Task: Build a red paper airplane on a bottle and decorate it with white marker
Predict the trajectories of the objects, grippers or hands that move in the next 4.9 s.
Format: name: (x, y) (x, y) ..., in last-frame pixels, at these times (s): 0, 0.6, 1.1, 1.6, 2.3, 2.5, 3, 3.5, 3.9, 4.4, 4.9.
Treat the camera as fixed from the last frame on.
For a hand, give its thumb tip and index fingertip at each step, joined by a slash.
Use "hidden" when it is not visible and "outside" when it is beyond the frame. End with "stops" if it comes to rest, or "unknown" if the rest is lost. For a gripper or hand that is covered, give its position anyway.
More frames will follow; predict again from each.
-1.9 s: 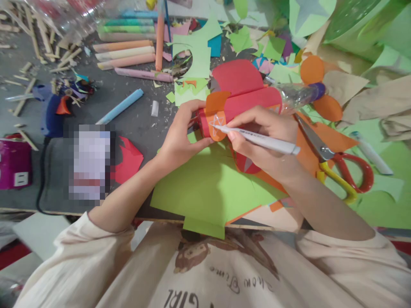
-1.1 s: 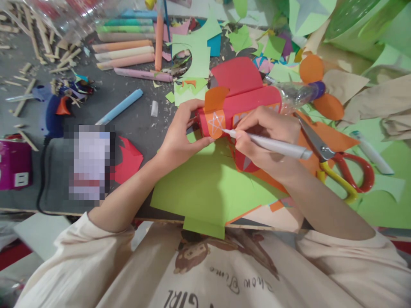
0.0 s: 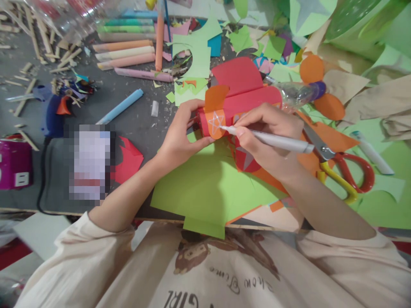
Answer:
white marker: (268, 139) (271, 140) (271, 140) (271, 140) (273, 139) (273, 139) (261, 139) (261, 142) (261, 142) (261, 142) (257, 145)
right hand: (233, 130)/(241, 142) (234, 131)/(243, 144) (233, 132)/(244, 144) (234, 133)/(246, 145) (233, 131)/(246, 144) (235, 133)/(247, 144) (229, 133)/(232, 140) (227, 137)/(232, 146) stops

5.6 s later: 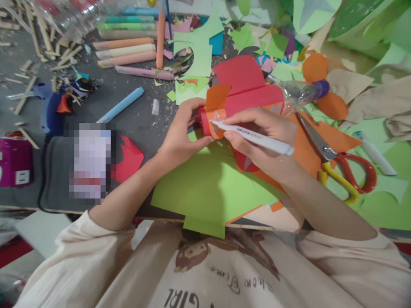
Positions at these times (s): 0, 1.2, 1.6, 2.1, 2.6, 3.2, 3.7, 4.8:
white marker: (254, 137) (256, 137) (257, 138) (250, 138) (260, 132) (263, 132) (261, 134) (265, 132)
right hand: (224, 135)/(224, 134) (226, 135)/(225, 134) (227, 133)/(225, 134) (224, 135)/(221, 135) (229, 127)/(225, 128) (232, 126)/(229, 130) (231, 128)/(227, 132) (233, 124)/(229, 129)

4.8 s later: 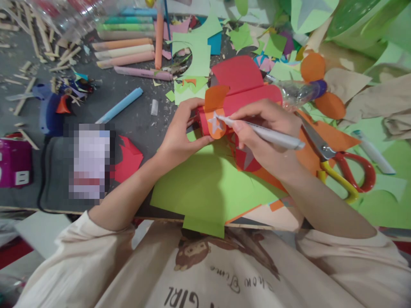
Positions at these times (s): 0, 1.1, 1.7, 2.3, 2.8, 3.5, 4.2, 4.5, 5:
white marker: (263, 132) (268, 135) (273, 134) (268, 133) (267, 133) (266, 131) (271, 130) (261, 134) (271, 133)
right hand: (231, 124)/(227, 129) (234, 125)/(234, 138) (235, 124)/(239, 141) (235, 122)/(235, 132) (235, 121)/(234, 131) (236, 120)/(237, 130) (239, 118)/(238, 129) (231, 127)/(227, 132) (237, 123)/(235, 132)

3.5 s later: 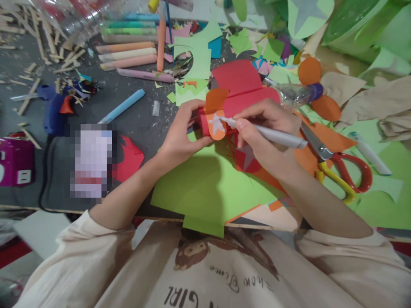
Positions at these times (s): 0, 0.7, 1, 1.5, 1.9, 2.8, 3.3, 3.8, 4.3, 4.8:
red paper and bottle airplane: (254, 100) (254, 100) (254, 101) (254, 102) (243, 79) (221, 118) (211, 137) (214, 132) (210, 128) (209, 124)
white marker: (264, 132) (269, 130) (259, 135) (269, 134) (315, 141) (288, 137) (279, 135) (281, 124) (333, 136) (313, 145)
left hand: (214, 140)/(208, 106) (211, 140)/(208, 107) (214, 140)/(207, 107) (214, 141)/(207, 108) (206, 129)/(184, 94) unknown
right hand: (236, 121)/(237, 131) (239, 119)/(238, 130) (230, 128)/(226, 132) (237, 124)/(234, 133) (290, 113)/(279, 99) unknown

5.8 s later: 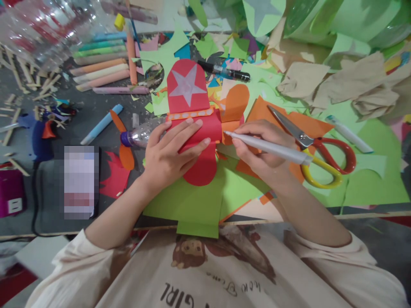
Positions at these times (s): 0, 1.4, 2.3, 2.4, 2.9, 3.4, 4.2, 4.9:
red paper and bottle airplane: (189, 130) (190, 129) (182, 122) stops
white marker: (266, 146) (289, 144) (261, 148) (260, 148) (260, 147) (258, 148) (246, 156) (293, 122)
left hand: (195, 148)/(208, 143) (192, 148)/(206, 142) (185, 144)/(200, 137) (186, 143)/(200, 137) (186, 144)/(201, 137) (186, 145)/(202, 137) (187, 145)/(201, 136) (191, 144)/(200, 123)
right hand: (233, 141)/(229, 145) (248, 135)/(247, 137) (241, 142)/(238, 136) (241, 141)/(238, 136) (240, 142)/(239, 135) (239, 142)/(235, 137) (225, 149)/(221, 145) (243, 123)/(246, 118)

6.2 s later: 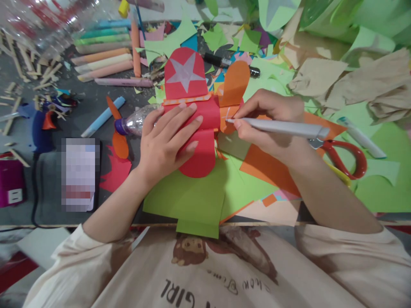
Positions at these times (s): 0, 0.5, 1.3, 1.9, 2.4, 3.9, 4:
white marker: (277, 127) (271, 131) (287, 115) (289, 120) (302, 116) (282, 126) (282, 126)
right hand: (233, 123)/(245, 132) (232, 129)/(239, 136) (234, 111)/(242, 118) (242, 124)/(254, 129) (248, 123)/(258, 129) (241, 128)/(249, 133) (241, 128)/(250, 133)

